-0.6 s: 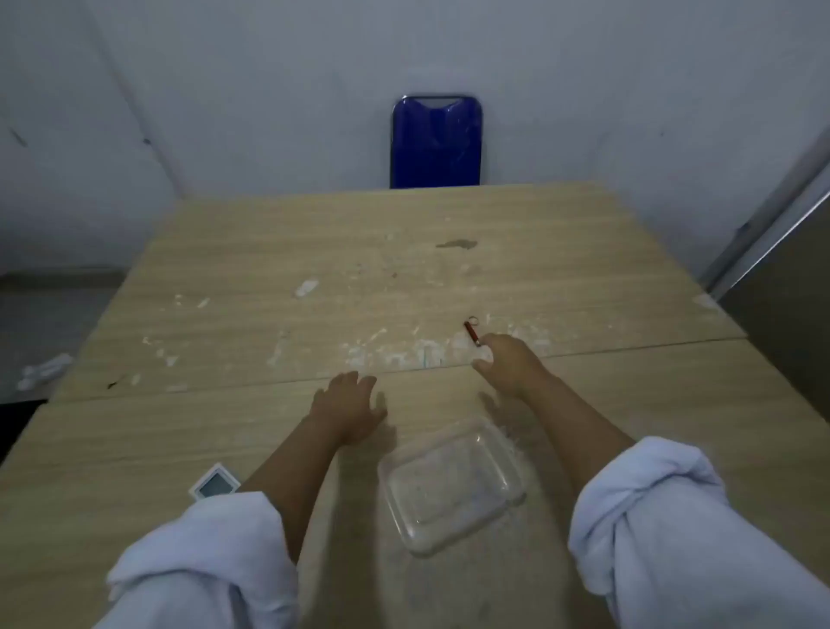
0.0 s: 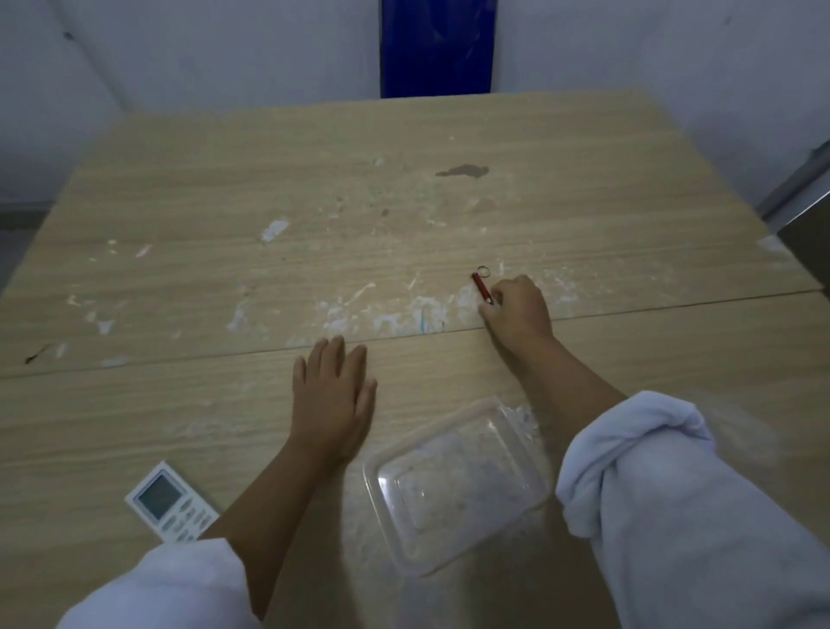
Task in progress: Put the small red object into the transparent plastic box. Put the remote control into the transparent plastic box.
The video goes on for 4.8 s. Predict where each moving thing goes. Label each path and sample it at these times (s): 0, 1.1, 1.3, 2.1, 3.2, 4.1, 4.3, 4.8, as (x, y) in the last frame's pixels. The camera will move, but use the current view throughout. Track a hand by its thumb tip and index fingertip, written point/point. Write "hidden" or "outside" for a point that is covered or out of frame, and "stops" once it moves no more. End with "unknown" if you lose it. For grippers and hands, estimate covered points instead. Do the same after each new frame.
small red keychain stick: (482, 288) (494, 441) (498, 445) (506, 454) stops
white remote control: (179, 511) (179, 511) (179, 511) (179, 511) (274, 478) (468, 506) (469, 509) (461, 509)
left hand: (370, 380)/(359, 352) (369, 486)/(362, 469) (365, 492)/(366, 479) (285, 498)/(283, 469) (252, 540)/(242, 484) (442, 534)/(438, 471) (442, 533)/(439, 477) (407, 503)/(393, 462)
right hand: (486, 305)/(494, 306) (505, 478)/(515, 468) (506, 475)/(520, 469) (388, 517)/(389, 500) (439, 470)/(434, 442) (557, 502)/(548, 511) (557, 501)/(547, 509) (749, 498)/(753, 486)

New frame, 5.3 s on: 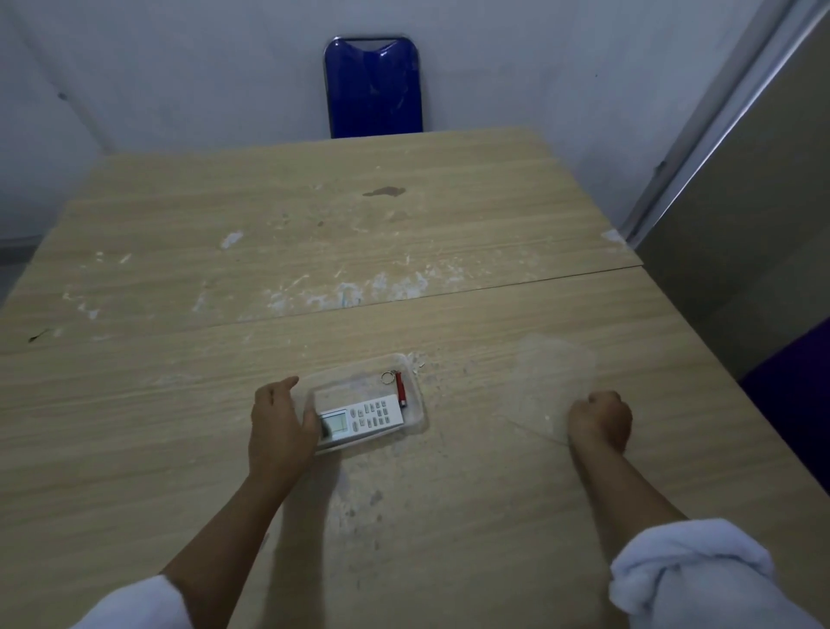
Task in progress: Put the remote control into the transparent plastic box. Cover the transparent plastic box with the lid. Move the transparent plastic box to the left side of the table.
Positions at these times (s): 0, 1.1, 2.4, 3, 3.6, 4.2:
transparent plastic lid: (552, 386) (338, 368) (362, 397) stops
left hand: (309, 406)/(293, 380) (297, 395)/(293, 390) (298, 419)/(299, 417) (324, 393)/(311, 365) (299, 375)/(299, 400) (295, 395)/(299, 411)
right hand: (584, 406)/(591, 406) (352, 391)/(366, 370) (423, 395)/(424, 395) (375, 384)/(389, 349) (397, 352)/(406, 372) (421, 371)/(417, 393)

